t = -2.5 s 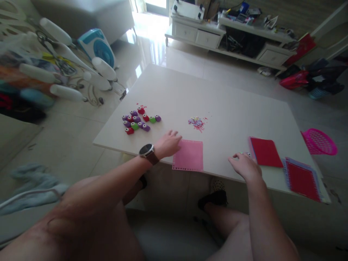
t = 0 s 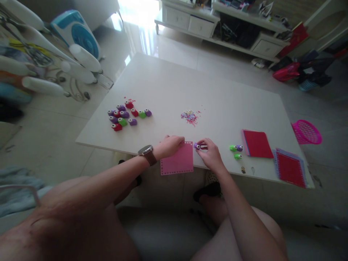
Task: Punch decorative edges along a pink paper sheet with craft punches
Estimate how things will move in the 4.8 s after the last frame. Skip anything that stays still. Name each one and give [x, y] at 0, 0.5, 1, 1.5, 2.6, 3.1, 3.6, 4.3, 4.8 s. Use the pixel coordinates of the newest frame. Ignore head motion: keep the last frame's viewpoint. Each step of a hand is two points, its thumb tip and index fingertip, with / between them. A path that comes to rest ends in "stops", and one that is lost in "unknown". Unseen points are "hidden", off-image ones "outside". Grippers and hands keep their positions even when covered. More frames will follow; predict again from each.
purple craft punch: [198, 146] [197, 146] [197, 147] [197, 146] [192, 153] [192, 153] [192, 153] stops
left hand: [182, 143]/[181, 148] [183, 143]/[182, 147] [183, 144]/[183, 146] [183, 143]/[184, 145] [182, 148]/[185, 146] [183, 151]/[183, 153] [184, 152]/[184, 153] [192, 150]/[184, 152] [190, 149]/[184, 151]
right hand: [197, 148]/[197, 146] [196, 147]/[197, 146] [197, 148]/[197, 146] [197, 148]/[197, 146] [193, 155]/[190, 154] [191, 154]/[193, 152] [191, 152]/[193, 152] [190, 151]/[193, 151] [188, 152]/[194, 152]

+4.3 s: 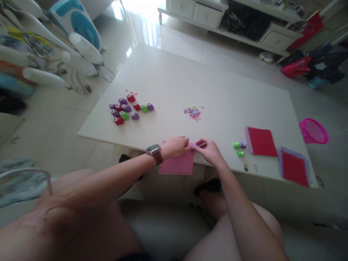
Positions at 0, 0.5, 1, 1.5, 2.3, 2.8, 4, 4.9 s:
pink paper sheet: [177, 159] [177, 158] [176, 158] [176, 159] [176, 160] [173, 160] [181, 149] [182, 149]
purple craft punch: [193, 147] [193, 147] [194, 147] [194, 146] [219, 148] [238, 153] stops
left hand: [194, 146]/[186, 148] [192, 145]/[186, 147] [192, 145]/[187, 145] [187, 144]/[186, 147] [182, 148]/[185, 146] [182, 148]/[184, 148] [186, 156]/[189, 154] [140, 119]/[143, 114]
right hand: [192, 147]/[196, 147] [190, 148]/[196, 148] [190, 148]/[197, 148] [195, 149]/[193, 142] [218, 147]/[215, 143] [199, 149]/[194, 143] [219, 145]/[220, 147] [198, 148]/[197, 145]

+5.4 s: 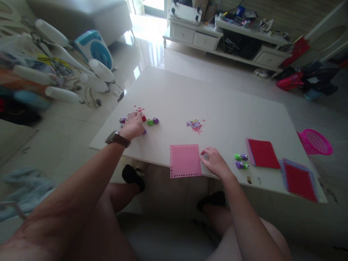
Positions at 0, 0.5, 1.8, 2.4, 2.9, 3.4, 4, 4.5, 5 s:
red craft punch: [144, 118] hidden [175, 131] [208, 150] [204, 151] [202, 151] [203, 152] [202, 152] [197, 158]
left hand: [142, 125]/[143, 115] [149, 126]/[150, 120] [178, 133]/[179, 128] [187, 155]/[187, 147] [186, 151]/[185, 152] [185, 149]/[187, 149] [186, 150]/[188, 150] stops
right hand: [202, 157]/[202, 157] [203, 157]/[202, 157] [198, 151]/[199, 150] [209, 146]/[207, 147] [201, 153]/[202, 149] [199, 155]/[203, 150] [200, 155]/[203, 152] [199, 156]/[202, 152] [196, 159]/[196, 159]

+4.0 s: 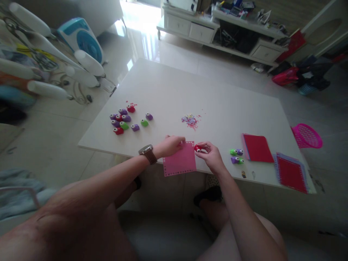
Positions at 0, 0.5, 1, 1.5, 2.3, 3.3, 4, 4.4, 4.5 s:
pink paper sheet: [179, 159] [179, 159] [177, 161] stops
red craft punch: [198, 149] [197, 148] [193, 155] [192, 155] [192, 154] [191, 153] [204, 150] [211, 153] [210, 153]
left hand: [181, 147]/[184, 146] [181, 147]/[184, 146] [180, 149]/[184, 147] [185, 157]/[183, 155] [186, 160]/[185, 157] [192, 152]/[185, 152] [186, 151]/[185, 153] [183, 157]/[186, 146] [183, 158]/[186, 148]
right hand: [195, 152]/[198, 148] [194, 152]/[198, 148] [191, 156]/[192, 155] [191, 154]/[193, 155] [191, 154]/[193, 155] [189, 154]/[197, 156] [204, 153]/[202, 152] [211, 155]/[210, 153] [210, 155]/[208, 151]

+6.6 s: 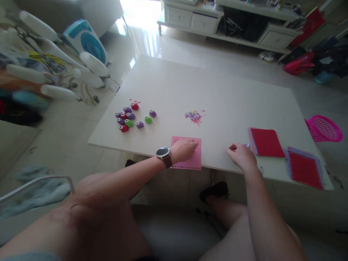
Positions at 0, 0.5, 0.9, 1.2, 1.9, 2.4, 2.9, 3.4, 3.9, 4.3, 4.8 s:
red craft punch: [233, 148] [237, 150] [240, 152] stops
purple craft punch: [140, 125] [140, 125] [142, 126] [143, 126] [190, 143] [206, 143] [205, 142] [202, 142] [202, 142] [203, 142] [198, 147]
left hand: [193, 150]/[193, 152] [169, 131]/[170, 130] unknown
right hand: [228, 152]/[229, 151] [215, 146]/[216, 147] [213, 144]/[212, 145] [211, 144]/[211, 145] [192, 144]/[194, 140] [204, 141]/[206, 140] [203, 141]/[205, 141] [202, 142]/[204, 140] [201, 142]/[203, 141] [202, 142]/[203, 141] [197, 147]/[198, 147]

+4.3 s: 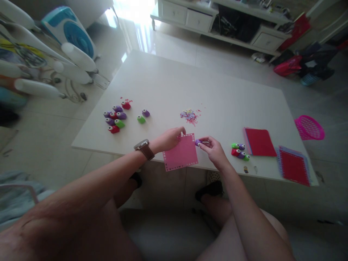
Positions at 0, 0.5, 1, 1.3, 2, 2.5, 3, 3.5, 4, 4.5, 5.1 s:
pink paper sheet: [180, 152] [180, 156] stops
purple craft punch: [198, 143] [194, 148] [195, 151] [195, 152] [195, 151] [193, 151] [194, 151] [192, 151] [193, 150] [198, 150] [219, 151]
left hand: [179, 138]/[185, 136] [179, 140]/[186, 139] [184, 151]/[183, 150] [183, 153]/[183, 151] [183, 154]/[182, 151] [184, 154]/[183, 151] [193, 151]/[184, 150] [195, 147]/[184, 150] [194, 149]/[185, 149] [190, 145]/[184, 149] [183, 151]/[182, 151]
right hand: [197, 143]/[199, 141] [192, 148]/[194, 147] [194, 151]/[195, 152] [195, 151]/[195, 152] [195, 151]/[194, 151] [193, 150]/[193, 150] [193, 150]/[196, 149] [192, 150]/[198, 152] [192, 150]/[197, 152] [199, 152]/[196, 151] [217, 152]/[213, 148]

